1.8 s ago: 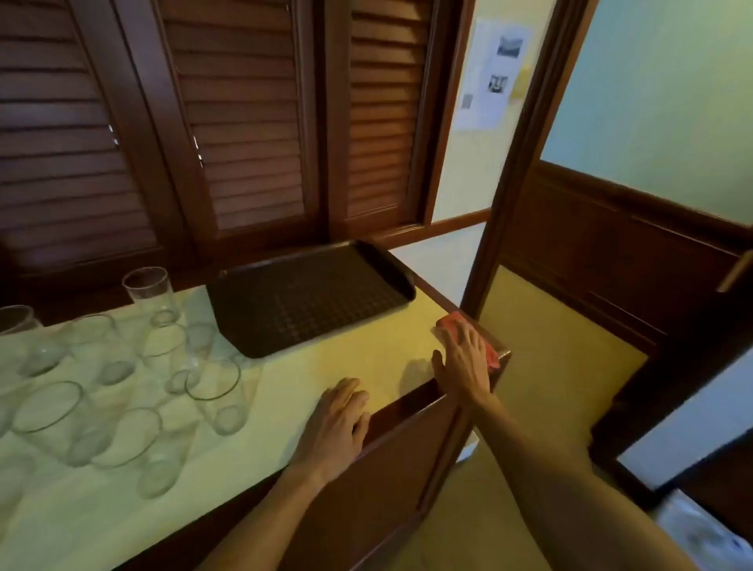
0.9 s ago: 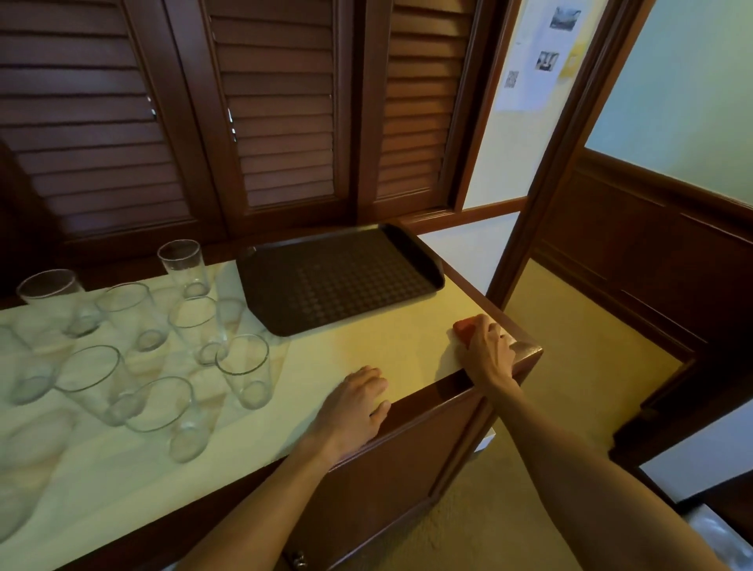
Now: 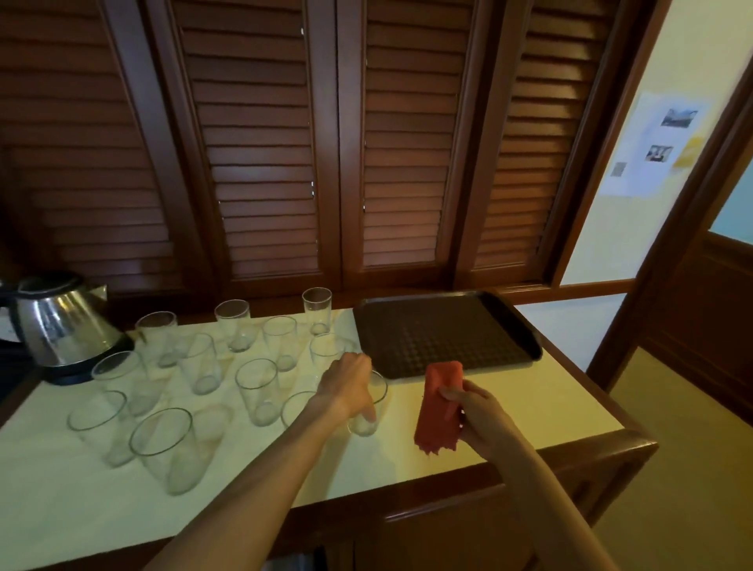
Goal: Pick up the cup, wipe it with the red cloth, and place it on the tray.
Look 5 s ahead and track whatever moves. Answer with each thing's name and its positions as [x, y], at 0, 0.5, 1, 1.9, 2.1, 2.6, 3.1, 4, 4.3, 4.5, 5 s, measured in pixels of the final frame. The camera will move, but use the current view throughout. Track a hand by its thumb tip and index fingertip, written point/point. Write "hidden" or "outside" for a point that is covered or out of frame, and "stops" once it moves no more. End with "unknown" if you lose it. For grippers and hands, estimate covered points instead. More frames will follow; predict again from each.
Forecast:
red cloth: [439, 407] [422, 315] [361, 262] [254, 217] [271, 198] [233, 225] [294, 216] [335, 307] [325, 302] [336, 311] [317, 324]
clear drinking glass: [365, 404] [363, 312] [323, 278] [245, 237] [267, 267] [243, 219] [283, 275] [312, 353] [306, 341] [309, 338] [297, 322]
left hand: [375, 418]/[367, 371] [366, 316]/[341, 263] [289, 243]/[339, 246] [242, 199]/[279, 203] [255, 229]/[287, 226] [209, 179]/[255, 189] [265, 238]/[300, 237] [304, 331]/[323, 319] [287, 314]/[317, 313] [309, 309]/[326, 311] [274, 299]/[302, 292]
right hand: [441, 394]/[443, 389] [429, 282]/[423, 293] [345, 283]/[354, 241] [259, 261]/[277, 206] [275, 227]/[298, 181] [233, 262]/[253, 204] [295, 242]/[321, 196] [328, 336]/[346, 290] [324, 330]/[341, 285] [330, 332]/[344, 289] [317, 351]/[330, 304]

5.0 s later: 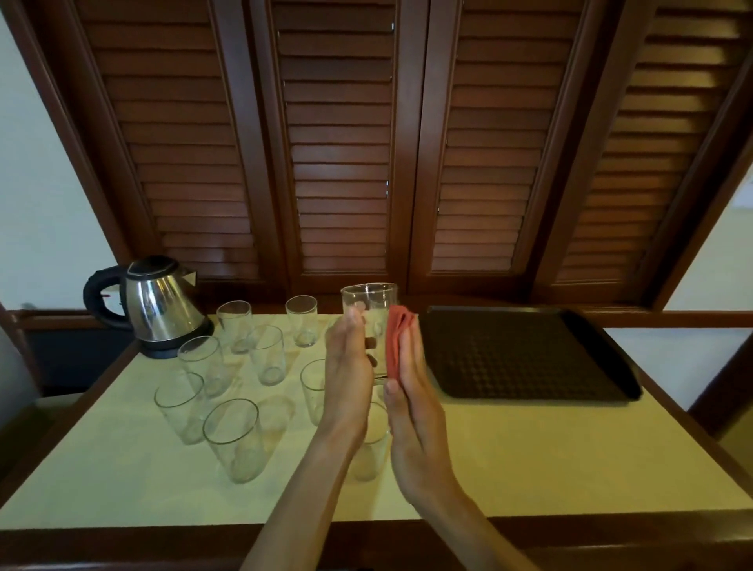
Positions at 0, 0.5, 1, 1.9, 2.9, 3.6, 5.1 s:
red cloth: [397, 341] [416, 305] [390, 339] [387, 328] [384, 335] [400, 333] [346, 296]
clear drinking glass: [371, 332] [387, 347] [364, 324] [362, 325] [352, 311] [352, 313] [345, 304]
left hand: [352, 309]/[378, 301] [371, 318]/[397, 315] [355, 304]/[365, 297] [354, 289]/[377, 293] [353, 279]/[370, 283] [374, 312]/[333, 273] [332, 306]/[365, 297]
right hand: [392, 368]/[409, 318] [412, 327]/[432, 283] [385, 357]/[399, 309] [376, 352]/[397, 302] [374, 353]/[391, 304] [409, 324]/[402, 299] [361, 337]/[351, 295]

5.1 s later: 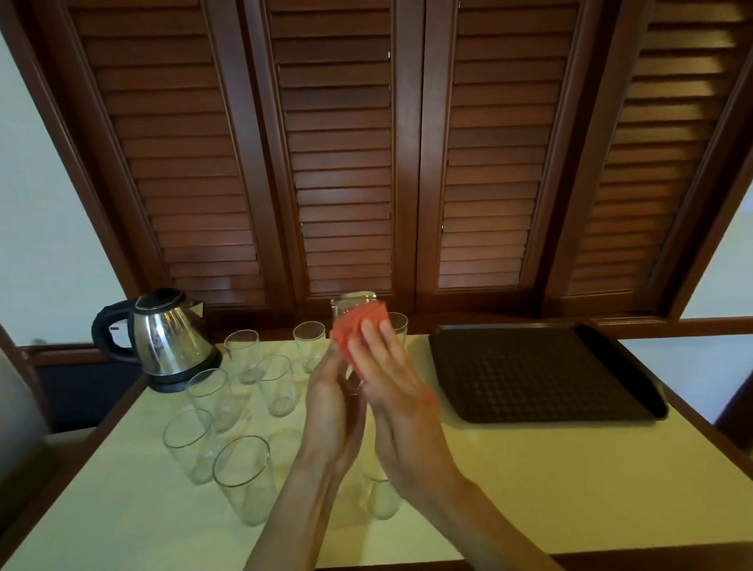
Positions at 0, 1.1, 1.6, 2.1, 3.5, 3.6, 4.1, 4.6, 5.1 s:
red cloth: [356, 330] [370, 311] [376, 350] [367, 330] [380, 329] [361, 329] [369, 387] [385, 363] [359, 342]
left hand: [342, 338]/[375, 327] [329, 337]/[378, 327] [327, 326]/[370, 323] [330, 322]/[374, 315] [339, 320]/[374, 313] [339, 318]/[372, 315] [356, 333]/[368, 322] [366, 323]/[365, 317] [380, 338]/[387, 323]
right hand: [373, 372]/[361, 328] [384, 342]/[380, 295] [382, 369]/[379, 325] [374, 367]/[366, 323] [388, 351]/[386, 308] [373, 361]/[362, 320] [373, 384]/[364, 346] [377, 412]/[342, 365] [386, 422]/[348, 344]

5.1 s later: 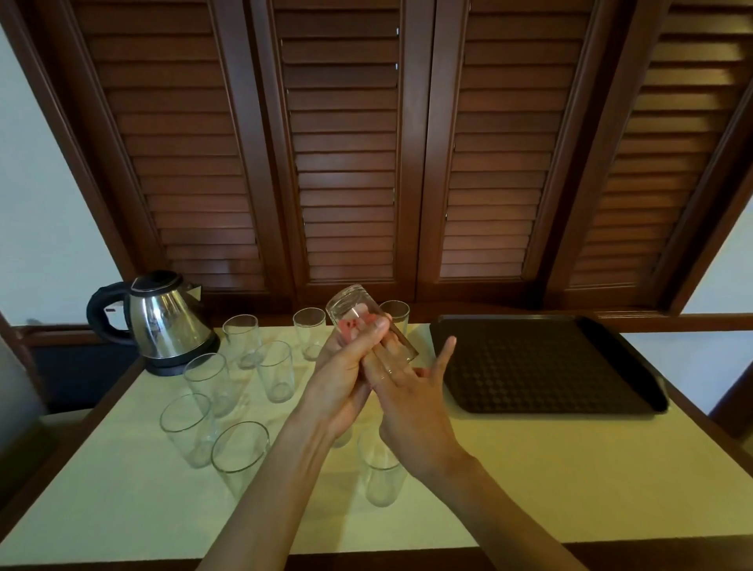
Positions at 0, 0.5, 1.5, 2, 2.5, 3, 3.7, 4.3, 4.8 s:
red cloth: [362, 330] [432, 410] [370, 337] [404, 336] [403, 322] [410, 324] [480, 387] [508, 352] [513, 365]
clear drinking glass: [369, 328] [341, 325] [357, 356] [387, 377] [378, 344] [380, 340] [415, 347] [458, 311] [460, 308]
left hand: [384, 327]/[392, 312] [352, 309]/[345, 296] [341, 313]/[379, 312] [415, 426]/[408, 365] [398, 385]/[389, 332] [404, 379]/[394, 326] [432, 336]/[426, 326] [477, 307]/[455, 286] [476, 313]/[458, 287]
right hand: [387, 411]/[352, 332] [431, 429]/[428, 364] [372, 363]/[360, 319] [415, 327]/[389, 311] [421, 326]/[397, 306] [432, 332]/[408, 312] [503, 407]/[475, 382] [524, 363]/[514, 349] [507, 383]/[492, 359]

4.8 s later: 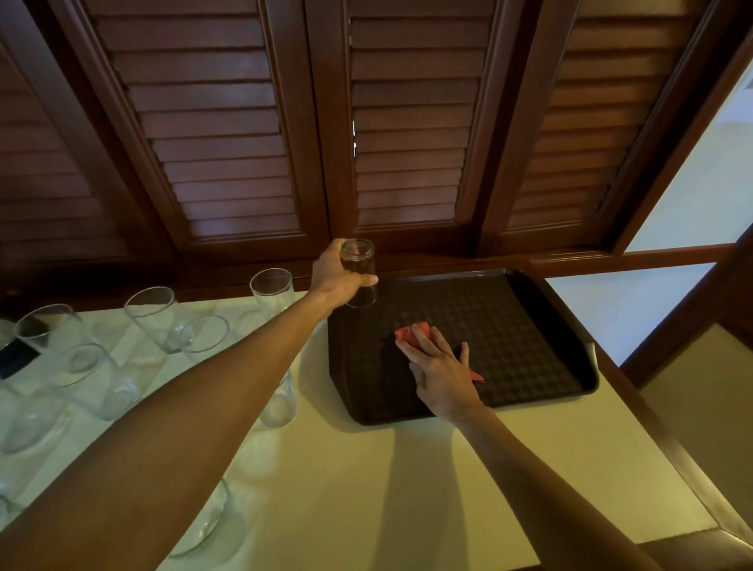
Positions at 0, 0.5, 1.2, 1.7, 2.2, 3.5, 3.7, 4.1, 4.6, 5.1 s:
red cloth: [421, 340] [421, 342] [421, 343] [421, 341] [366, 362] outside outside outside outside outside
clear drinking glass: [359, 273] [372, 283] [377, 283] [370, 289] stops
clear drinking glass: [206, 526] [206, 526] [206, 526] [206, 526] [206, 526] outside outside outside outside outside
left hand: [375, 280]/[356, 246] [385, 291]/[367, 259] [389, 285]/[361, 250] [282, 419]/[282, 349] [274, 497]/[206, 420] outside outside/[35, 359] outside/[43, 334] outside/[23, 332] outside/[46, 314]
right hand: [413, 363]/[398, 334] [414, 367]/[399, 336] [414, 367]/[400, 335] [419, 365]/[402, 336] [382, 373]/[363, 345] outside outside outside outside/[22, 300] outside

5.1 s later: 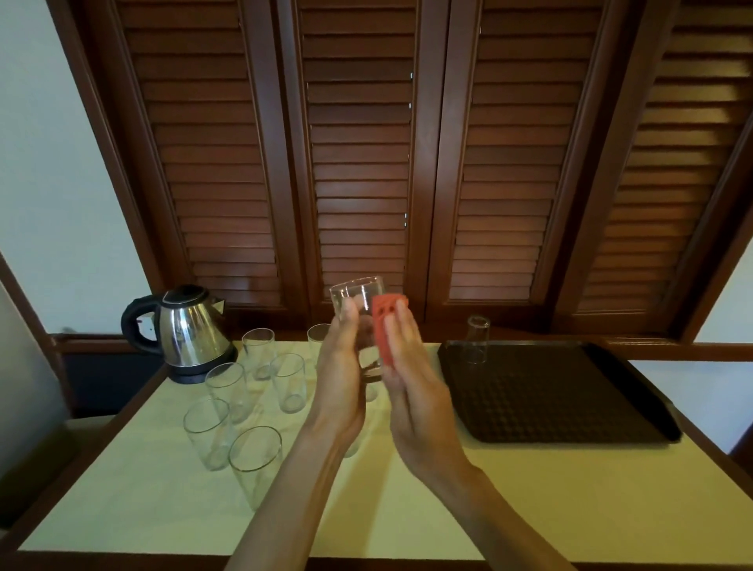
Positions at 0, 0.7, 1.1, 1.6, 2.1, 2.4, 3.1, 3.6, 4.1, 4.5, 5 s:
red cloth: [385, 324] [397, 306] [402, 297] [387, 309] [379, 307] [390, 315] [397, 313] [414, 298] [402, 299] [408, 295] [376, 305]
clear drinking glass: [361, 330] [374, 339] [375, 344] [365, 329] [360, 324] [364, 322] [376, 329] [386, 327] [383, 341] [380, 341] [356, 325]
left hand: [347, 298]/[391, 302] [362, 305]/[394, 300] [371, 315]/[394, 305] [360, 302]/[387, 296] [364, 301]/[390, 291] [369, 301]/[360, 294] [376, 289]/[399, 288] [374, 294]/[407, 289] [372, 307]/[405, 298] [365, 310]/[407, 302] [337, 300]/[383, 295]
right hand: [386, 358]/[393, 308] [389, 321]/[407, 273] [390, 318]/[415, 268] [380, 342]/[396, 293] [367, 343]/[382, 290] [377, 344]/[397, 289] [385, 345]/[408, 290] [407, 319]/[430, 274] [399, 320]/[418, 274] [400, 317]/[423, 276] [370, 335]/[385, 287]

